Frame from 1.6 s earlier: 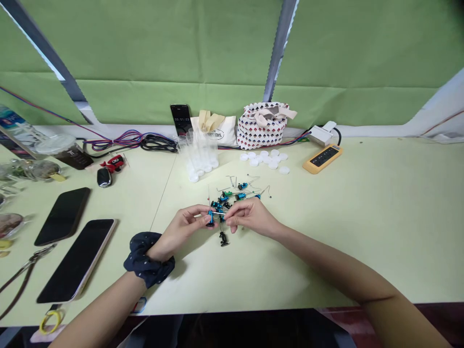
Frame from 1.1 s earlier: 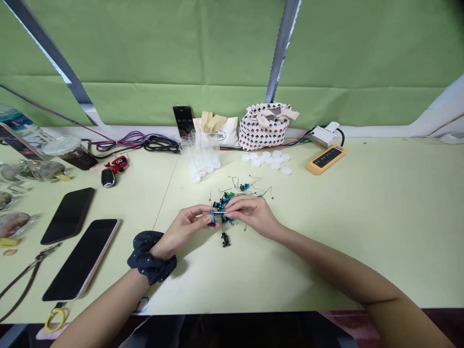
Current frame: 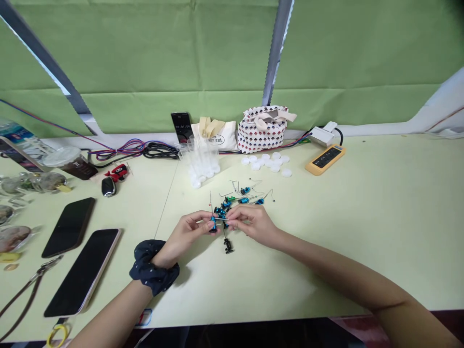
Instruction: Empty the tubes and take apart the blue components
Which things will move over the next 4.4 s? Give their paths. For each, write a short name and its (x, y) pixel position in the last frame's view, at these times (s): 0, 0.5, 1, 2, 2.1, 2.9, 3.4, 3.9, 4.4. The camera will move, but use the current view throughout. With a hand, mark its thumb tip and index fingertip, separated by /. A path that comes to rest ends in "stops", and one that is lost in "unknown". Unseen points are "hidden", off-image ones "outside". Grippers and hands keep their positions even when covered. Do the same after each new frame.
blue metal component: (214, 225) (215, 225) (213, 223) (197, 204) (194, 204) (195, 203) (208, 231) (236, 206) (233, 200)
thin white strip: (221, 218) (222, 219) (222, 215) outside (140, 344) hidden hidden hidden hidden
left hand: (214, 225)/(218, 219) (215, 225)/(220, 218) (211, 222)/(217, 217) (194, 205)/(198, 199) (192, 203)/(196, 198) (193, 204)/(196, 198) (211, 227)/(217, 230) (239, 203)/(240, 205) (233, 198)/(236, 196)
right hand: (230, 223)/(230, 225) (232, 218)/(229, 221) (237, 222)/(231, 222) (137, 345)/outside (146, 315)/(136, 325) (202, 268)/(201, 238) (228, 268)/(216, 268) (247, 212)/(237, 212) (247, 198)/(243, 203)

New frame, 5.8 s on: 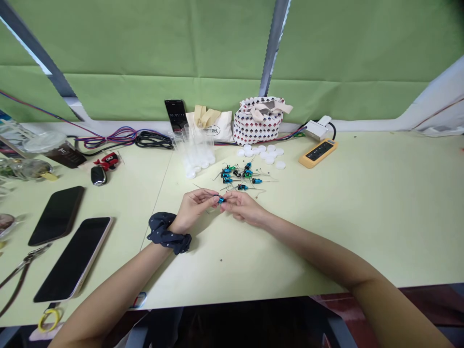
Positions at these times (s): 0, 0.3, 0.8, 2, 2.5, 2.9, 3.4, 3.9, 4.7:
right hand: (224, 203)/(223, 201) (224, 202)/(224, 201) (224, 198)/(224, 201) (222, 200)/(223, 201) (222, 198)/(223, 199) (222, 199)/(223, 197) (222, 196)/(223, 199) stops

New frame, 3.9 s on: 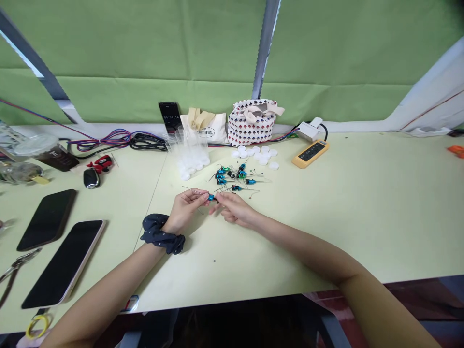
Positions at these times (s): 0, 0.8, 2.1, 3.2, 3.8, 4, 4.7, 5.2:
blue metal component: (211, 198) (212, 198) (211, 214) hidden (220, 218) (217, 224) (189, 195) (191, 196)
small black cap: hidden hidden (222, 208) (192, 209) (153, 209) (150, 209) (148, 203) (147, 202)
red-tipped wire with pin: hidden hidden (201, 190) (173, 192) stops
left hand: (209, 197)/(209, 194) (210, 198)/(209, 195) (205, 199)/(201, 210) (190, 211)/(186, 209) (153, 211)/(151, 212) (145, 209)/(145, 210) (145, 204)/(146, 203) (186, 202)/(186, 183)
right hand: (215, 196)/(216, 201) (217, 194)/(216, 204) (214, 212)/(218, 208) (188, 219)/(191, 212) (214, 223)/(221, 217) (214, 227)/(214, 225) (185, 202)/(188, 197) (221, 185)/(223, 186)

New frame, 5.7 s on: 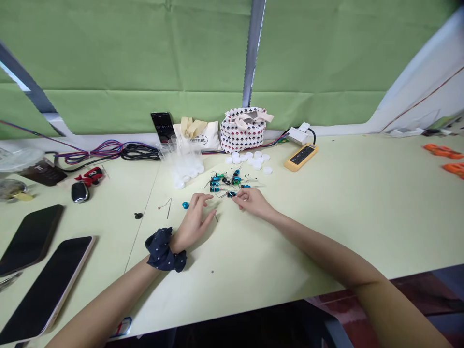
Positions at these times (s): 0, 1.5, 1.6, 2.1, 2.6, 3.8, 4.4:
black component with wire: (231, 194) (222, 219) (223, 217) (225, 217) (224, 215) (217, 211) (219, 210)
left hand: (214, 211)/(215, 198) (219, 223)/(220, 230) (218, 221)/(219, 224) (215, 219)/(220, 217) (212, 214)/(217, 216) (208, 210)/(211, 211) (210, 212)/(215, 212)
right hand: (233, 198)/(237, 202) (226, 219)/(230, 221) (226, 217)/(229, 220) (226, 207)/(229, 228) (224, 218)/(228, 215) (232, 212)/(228, 207) (227, 219)/(224, 211)

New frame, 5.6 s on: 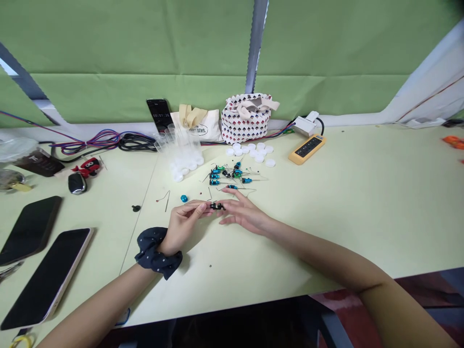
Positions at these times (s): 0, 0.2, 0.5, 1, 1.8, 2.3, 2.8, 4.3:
black component with wire: (217, 206) (217, 207) (218, 206) (217, 209) (216, 211) (208, 209) (197, 210) (198, 204)
left hand: (208, 207)/(213, 207) (209, 207)/(213, 207) (209, 206)/(213, 206) (208, 206)/(212, 206) (206, 204)/(209, 212) (201, 212)/(210, 204) (192, 203)/(197, 202) (194, 202)/(191, 206)
right hand: (225, 203)/(222, 199) (226, 203)/(224, 200) (225, 204)/(224, 200) (224, 203)/(223, 209) (226, 217)/(229, 222) (216, 224)/(218, 223) (206, 227)/(200, 223) (212, 204)/(213, 208)

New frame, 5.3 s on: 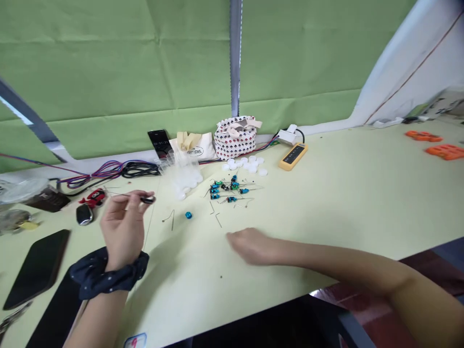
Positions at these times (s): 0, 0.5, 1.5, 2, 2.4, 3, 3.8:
black component with wire: (147, 199) (222, 212) (236, 228) (229, 211) stops
blue and black component with wire: (231, 199) (231, 199) (232, 198) (232, 195) (234, 221) (230, 218) (228, 216)
left hand: (139, 199)/(134, 201) (219, 209)/(219, 211) (230, 228)/(230, 230) (223, 217)/(222, 203) (230, 225)/(231, 222) (228, 223)/(232, 225) (226, 222)/(226, 217)
right hand: (241, 245)/(235, 244) (284, 191)/(285, 185) (236, 202)/(235, 197) (231, 200)/(228, 191) (235, 214)/(241, 215) (234, 225)/(233, 213) (235, 209)/(235, 217)

